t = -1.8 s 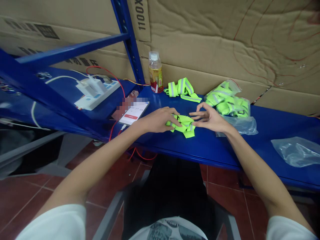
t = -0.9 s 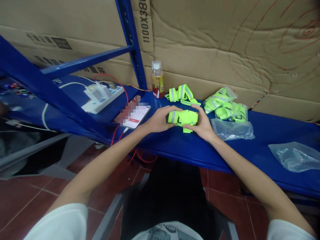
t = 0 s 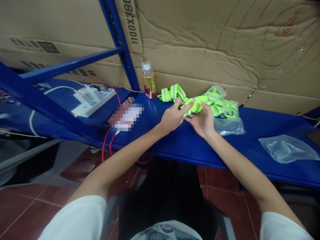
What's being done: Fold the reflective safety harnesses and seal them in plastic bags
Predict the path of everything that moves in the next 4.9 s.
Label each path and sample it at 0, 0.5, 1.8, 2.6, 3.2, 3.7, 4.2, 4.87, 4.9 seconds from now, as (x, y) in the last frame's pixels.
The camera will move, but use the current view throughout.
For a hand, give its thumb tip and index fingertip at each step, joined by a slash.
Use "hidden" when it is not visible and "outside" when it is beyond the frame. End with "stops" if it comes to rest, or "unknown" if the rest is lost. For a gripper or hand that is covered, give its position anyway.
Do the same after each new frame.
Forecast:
neon yellow reflective harness: (194, 105) (215, 97) (184, 117) (187, 111) (185, 111) (190, 109) (188, 110) stops
clear plastic zip bag: (229, 127) (229, 127) (174, 96) (167, 103) (162, 104) (165, 105) (164, 104) (164, 108) (165, 108)
left hand: (181, 113)/(192, 104) (193, 115)/(199, 100) (175, 109)/(178, 107) (183, 114)/(184, 116) (180, 116)/(185, 105) (187, 122)/(190, 98) (183, 115)/(187, 103) stops
right hand: (200, 101)/(191, 101) (224, 88)/(215, 87) (180, 123)/(181, 105) (182, 119)/(194, 97) (182, 119)/(190, 100) (186, 116)/(189, 107) (186, 116)/(184, 109) (186, 115)/(190, 107) (185, 115)/(189, 107)

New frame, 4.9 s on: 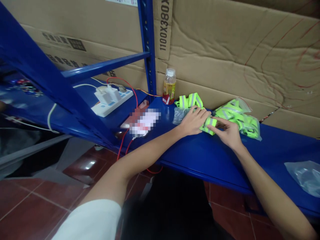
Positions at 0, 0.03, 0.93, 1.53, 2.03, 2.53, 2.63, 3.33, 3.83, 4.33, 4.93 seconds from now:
neon yellow reflective harness: (208, 124) (207, 124) (206, 119) (205, 120) (195, 119) (198, 120) (200, 120) (214, 125) (200, 129) (203, 131) (203, 133)
clear plastic zip bag: (184, 117) (184, 117) (185, 117) (190, 118) (196, 120) (199, 120) (201, 120) (214, 121) (200, 127) (203, 129) (203, 132)
left hand: (202, 126)/(209, 114) (203, 126)/(210, 115) (206, 122)/(207, 109) (209, 125)/(211, 111) (210, 129)/(222, 121) (218, 128)/(219, 110) (219, 130)/(220, 108) (216, 124)/(213, 111) (203, 107)/(201, 111) (202, 108)/(201, 110) (205, 111)/(203, 113)
right hand: (207, 127)/(210, 119) (206, 127)/(209, 118) (212, 122)/(216, 119) (209, 126)/(212, 123) (211, 127)/(212, 131) (211, 129)/(209, 117) (205, 134)/(208, 117) (222, 112)/(221, 112) (213, 111)/(209, 113) (215, 114)/(213, 116) (214, 117)/(215, 117)

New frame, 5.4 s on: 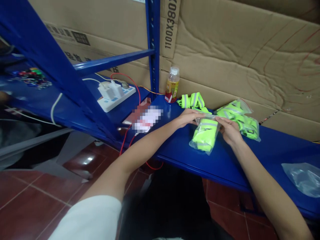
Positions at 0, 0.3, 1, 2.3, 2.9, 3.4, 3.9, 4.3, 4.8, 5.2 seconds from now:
neon yellow reflective harness: (205, 135) (207, 135) (209, 140) (211, 143) (210, 142) (210, 145) (210, 144) (209, 143) (209, 140) (209, 140)
clear plastic zip bag: (205, 133) (207, 134) (209, 137) (210, 141) (210, 140) (210, 143) (209, 142) (209, 141) stops
left hand: (207, 115)/(206, 117) (206, 115)/(205, 117) (207, 118)/(203, 123) (210, 121)/(202, 126) (210, 120)/(204, 123) (209, 120)/(201, 125) (207, 121)/(203, 125) (206, 120)/(203, 123) (208, 120)/(207, 122) (208, 120)/(207, 122)
right hand: (215, 117)/(215, 118) (215, 116)/(216, 118) (214, 117)/(214, 119) (211, 119)/(211, 120) (211, 119)/(211, 121) (210, 120)/(210, 123) (210, 120)/(211, 122) stops

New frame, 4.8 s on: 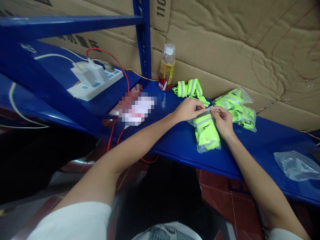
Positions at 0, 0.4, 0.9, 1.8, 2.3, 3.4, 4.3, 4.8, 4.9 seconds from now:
neon yellow reflective harness: (206, 132) (207, 132) (208, 131) (209, 134) (210, 133) (208, 136) (206, 125) (284, 103) (271, 110)
clear plastic zip bag: (206, 130) (207, 130) (207, 129) (208, 132) (209, 131) (207, 134) (207, 122) (285, 100) (273, 109)
left hand: (207, 110)/(205, 113) (207, 110)/(205, 113) (209, 110)/(203, 114) (201, 116)/(203, 116) (209, 112)/(200, 116) (207, 109)/(197, 118) (204, 100)/(197, 108) (195, 107)/(194, 108) (196, 107)/(193, 109)
right hand: (211, 109)/(210, 111) (211, 109)/(211, 111) (212, 108)/(212, 110) (207, 111)/(208, 113) (208, 110)/(209, 112) (206, 115)/(208, 115) (208, 116)/(202, 114) (293, 104)/(274, 107) (283, 106)/(278, 112)

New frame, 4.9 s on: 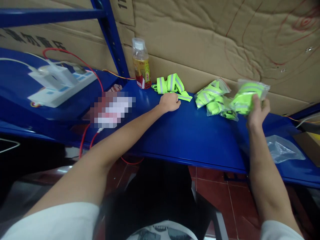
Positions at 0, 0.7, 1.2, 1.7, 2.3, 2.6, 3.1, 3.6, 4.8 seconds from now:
neon yellow reflective harness: (249, 98) (241, 112) stops
clear plastic zip bag: (250, 97) (241, 111) stops
neon yellow reflective harness: (171, 85) (173, 89) (182, 101) (183, 102) (178, 106) (176, 111) (182, 111) (182, 113) (184, 111)
left hand: (178, 103)/(176, 105) (173, 96)/(179, 89) (187, 105)/(186, 77) (172, 93)/(172, 78) (173, 77)/(173, 92) (177, 103)/(173, 111) (184, 102)/(181, 88) (186, 87)/(179, 94) (182, 100)/(182, 85)
right hand: (258, 93)/(255, 99) (201, 109)/(200, 99) (184, 107)/(189, 92) (192, 99)/(195, 105) (190, 104)/(198, 104) (185, 110)/(188, 98) (205, 94)/(201, 95) (193, 101)/(200, 92) (200, 104)/(201, 95)

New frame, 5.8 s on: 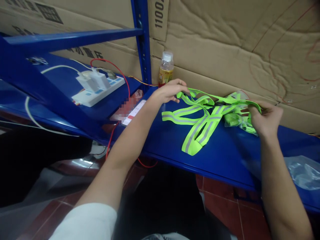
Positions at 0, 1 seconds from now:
neon yellow reflective harness: (207, 115) (213, 104)
left hand: (189, 93)/(186, 85) (188, 72)/(184, 75)
right hand: (248, 108)/(244, 102) (272, 98)/(277, 103)

